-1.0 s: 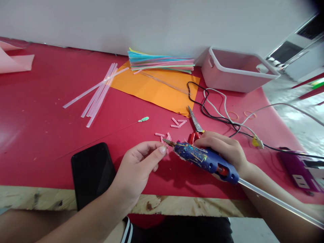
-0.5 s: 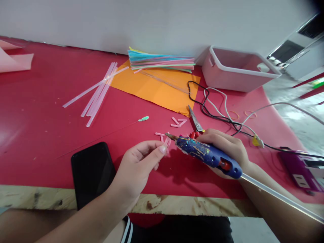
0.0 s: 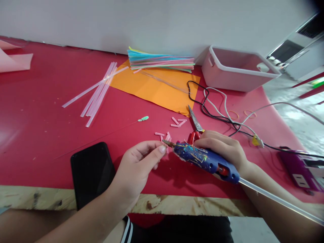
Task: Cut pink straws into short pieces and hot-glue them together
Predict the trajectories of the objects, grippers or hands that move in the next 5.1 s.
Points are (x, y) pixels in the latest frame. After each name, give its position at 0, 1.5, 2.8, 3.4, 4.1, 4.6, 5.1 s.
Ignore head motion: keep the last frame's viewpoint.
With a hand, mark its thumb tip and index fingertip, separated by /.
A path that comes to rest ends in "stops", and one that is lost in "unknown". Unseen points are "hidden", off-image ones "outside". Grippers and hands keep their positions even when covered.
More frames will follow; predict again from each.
blue hot glue gun: (206, 159) (206, 159) (207, 158) (213, 155) (207, 159) stops
right hand: (204, 165)/(193, 151) (205, 167)/(192, 151) (205, 163)/(192, 150) (203, 159)/(197, 147) (202, 165)/(192, 151) (203, 165)/(192, 150) (205, 166)/(192, 151)

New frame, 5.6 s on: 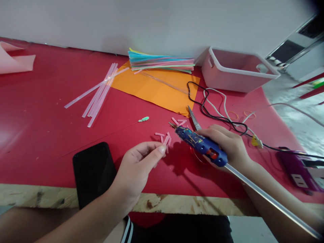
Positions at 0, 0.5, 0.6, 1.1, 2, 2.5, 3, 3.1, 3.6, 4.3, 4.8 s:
blue hot glue gun: (202, 144) (193, 147) (193, 148) (193, 144) (193, 144) (193, 144) (193, 144) (193, 144) (194, 148) (233, 160) (216, 171)
short pink straw piece: (166, 140) (165, 141) (165, 141) (180, 157) (187, 174) (186, 181) (186, 172) (181, 164) (164, 141) (167, 140) (173, 145)
left hand: (166, 147)/(164, 151) (164, 146)/(163, 152) (165, 146)/(164, 151) (174, 163)/(176, 166) (179, 175)/(185, 179) (184, 179)/(183, 189) (183, 178)/(176, 184) (179, 172)/(173, 177) (159, 148)/(158, 154) (163, 149)/(164, 155) (169, 155)/(169, 162)
right hand: (200, 147)/(194, 139) (212, 150)/(193, 141) (213, 150)/(194, 142) (195, 159)/(192, 152) (193, 171)/(191, 173) (202, 175)/(191, 178) (203, 163)/(198, 168) (213, 154)/(211, 165) (213, 150)/(194, 139) (207, 157)/(211, 153) (204, 162)/(199, 159)

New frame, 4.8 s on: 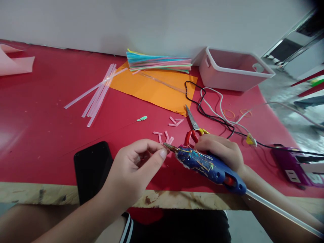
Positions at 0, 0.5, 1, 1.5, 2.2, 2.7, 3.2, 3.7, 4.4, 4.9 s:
blue hot glue gun: (210, 167) (217, 163) (213, 166) (212, 167) (213, 172) (216, 165) (215, 167) (222, 175) (214, 166) (213, 169)
short pink straw piece: (170, 142) (171, 144) (171, 147) (171, 147) (172, 146) (171, 147) (171, 145) (172, 145) (172, 150) (171, 150)
left hand: (166, 152)/(166, 159) (168, 153)/(167, 159) (168, 155)/(169, 160) (169, 156)/(169, 161) (169, 156)/(168, 161) (170, 157)/(169, 161) (168, 156)/(167, 160) (168, 156)/(168, 159) (168, 158)/(169, 164) (160, 158)/(165, 161)
right hand: (199, 158)/(195, 156) (202, 156)/(201, 153) (203, 156)/(197, 155) (202, 158)/(197, 156) (202, 160)/(196, 158) (205, 153)/(199, 153) (203, 156)/(198, 156) (207, 161)/(201, 159) (203, 156)/(199, 155) (203, 158)/(197, 156)

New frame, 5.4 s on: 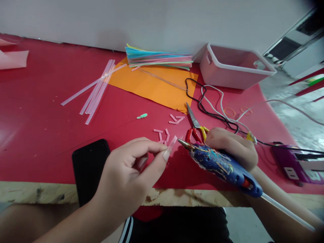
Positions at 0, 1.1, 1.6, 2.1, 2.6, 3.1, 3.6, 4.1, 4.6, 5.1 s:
blue hot glue gun: (224, 166) (218, 169) (197, 148) (192, 145) stops
short pink straw piece: (173, 142) (173, 143) (167, 137) (185, 157) (184, 161) (184, 158) (184, 163) (184, 159) (196, 170) (196, 169)
left hand: (163, 153)/(166, 158) (169, 157)/(171, 158) (162, 145)/(165, 150) (172, 160)/(179, 162) (177, 162)/(179, 162) (173, 159)/(176, 163) (175, 162)/(179, 166) (179, 158)/(184, 157) (194, 169)/(183, 156) (191, 167)/(175, 157)
right hand: (210, 155)/(204, 154) (206, 157)/(201, 155) (216, 150)/(199, 141) (189, 161)/(189, 155) (188, 161)/(188, 162) (188, 170)/(189, 155) (187, 164)/(187, 164) (186, 161)/(187, 163) (193, 168)/(193, 169) (192, 169)/(192, 166)

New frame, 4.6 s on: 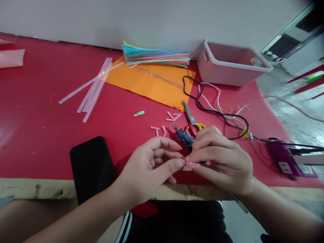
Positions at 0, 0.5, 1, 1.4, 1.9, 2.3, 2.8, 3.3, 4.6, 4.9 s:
short pink straw piece: (189, 164) (189, 163) (183, 162) (184, 160) (185, 167) (186, 164) (181, 149) (182, 154) (180, 161) (184, 163)
left hand: (188, 163)/(177, 152) (185, 162)/(170, 153) (182, 160)/(169, 155) (176, 166)/(176, 155) (176, 167)/(177, 170) (175, 166)/(172, 167) (172, 152)/(159, 145) (177, 155)/(162, 150) (173, 164)/(180, 161) (177, 162)/(180, 163)
right hand: (187, 162)/(187, 163) (186, 164)/(186, 161) (186, 161)/(186, 160) (187, 160)/(185, 159) (187, 166)/(189, 169) (189, 166)/(192, 165) (212, 140)/(210, 153) (189, 153)/(190, 155) (186, 160)/(186, 161) (185, 162)/(187, 164)

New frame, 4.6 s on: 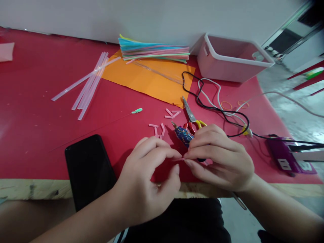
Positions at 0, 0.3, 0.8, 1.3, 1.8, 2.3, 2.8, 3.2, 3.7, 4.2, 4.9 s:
short pink straw piece: (179, 159) (183, 162) (182, 164) (182, 164) (184, 156) (181, 161) (182, 160) (189, 172) (191, 174) (190, 168) (189, 166)
left hand: (172, 163)/(179, 159) (176, 160)/(179, 162) (175, 162)/(178, 169) (174, 163)/(178, 172) (178, 158)/(178, 158) (180, 160)/(177, 171) (178, 160)/(174, 167) (185, 169)/(183, 176) (192, 175)/(186, 181) (188, 171)/(192, 174) (192, 165)/(189, 176)
right hand: (185, 159)/(185, 160) (184, 161)/(186, 163) (182, 169)/(186, 169) (183, 168)/(184, 167) (189, 159)/(189, 162) (193, 163)/(187, 162) (191, 169)/(185, 155) (191, 173)/(191, 173) (192, 171)/(193, 177) (196, 162)/(194, 169) (196, 163)/(190, 168)

